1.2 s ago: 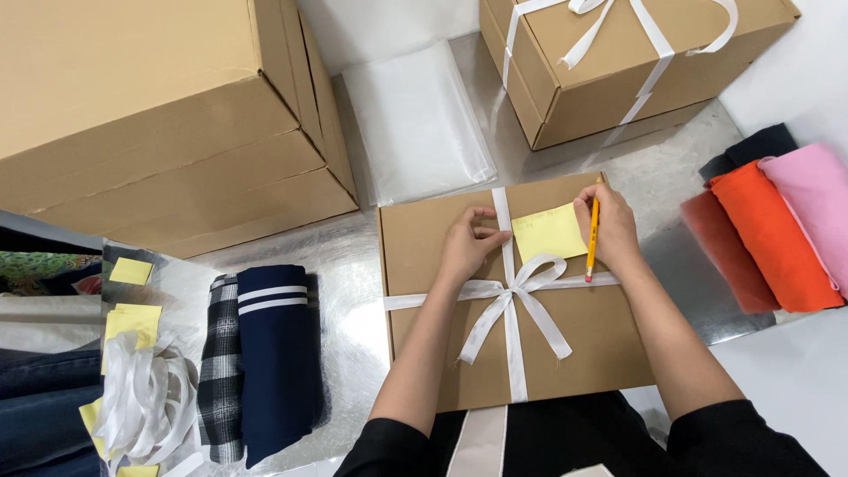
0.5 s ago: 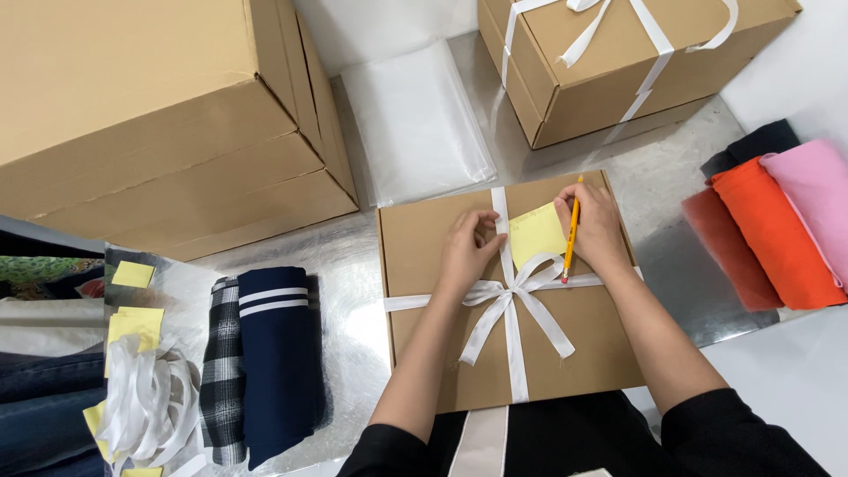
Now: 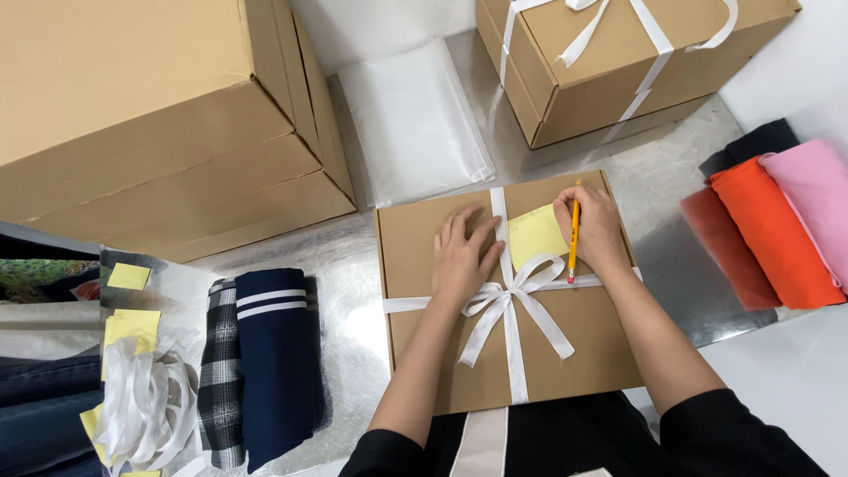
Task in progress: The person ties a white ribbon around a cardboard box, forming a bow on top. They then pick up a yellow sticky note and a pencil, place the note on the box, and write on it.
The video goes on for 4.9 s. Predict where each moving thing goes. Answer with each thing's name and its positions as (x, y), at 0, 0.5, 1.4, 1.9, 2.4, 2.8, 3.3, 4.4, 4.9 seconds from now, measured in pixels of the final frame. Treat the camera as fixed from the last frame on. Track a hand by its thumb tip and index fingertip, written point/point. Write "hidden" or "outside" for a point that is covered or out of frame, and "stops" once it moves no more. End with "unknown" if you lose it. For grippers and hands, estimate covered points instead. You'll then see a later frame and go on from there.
yellow pencil: (574, 235) (579, 235) (535, 219) (563, 212) (567, 219) (557, 213) (562, 209) (568, 212) (551, 203)
left hand: (500, 244)/(498, 221) (502, 245)/(505, 222) (503, 248)/(508, 225) (503, 248)/(508, 225) (504, 246)/(508, 224) (504, 246)/(506, 222) (504, 247)/(504, 222) (509, 256)/(499, 221) (515, 264)/(499, 218)
right hand: (556, 203)/(561, 204) (558, 204)/(561, 205) (505, 213)/(538, 186) (546, 195)/(567, 182) (555, 198)/(565, 188) (528, 229)/(562, 184) (554, 198)/(571, 183) (554, 207)/(574, 185) (537, 201)/(566, 183)

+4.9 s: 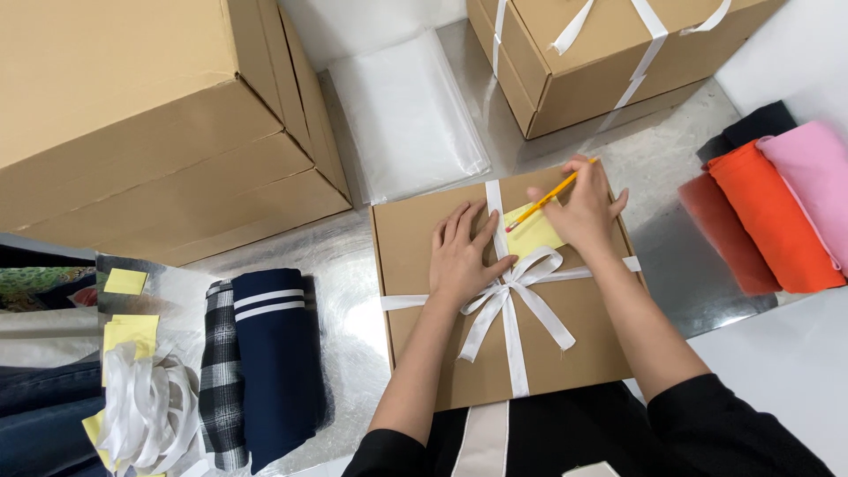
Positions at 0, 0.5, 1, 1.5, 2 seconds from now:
yellow pencil: (550, 196) (548, 199) (559, 207) (578, 207) (640, 277)
left hand: (515, 260)/(498, 213) (516, 258)/(498, 213) (517, 259)/(498, 214) (514, 257)/(494, 215) (397, 305)/(364, 275)
right hand: (535, 195)/(564, 176) (534, 200)/(559, 174) (544, 201)/(565, 183) (568, 201)/(580, 189) (641, 239)/(632, 231)

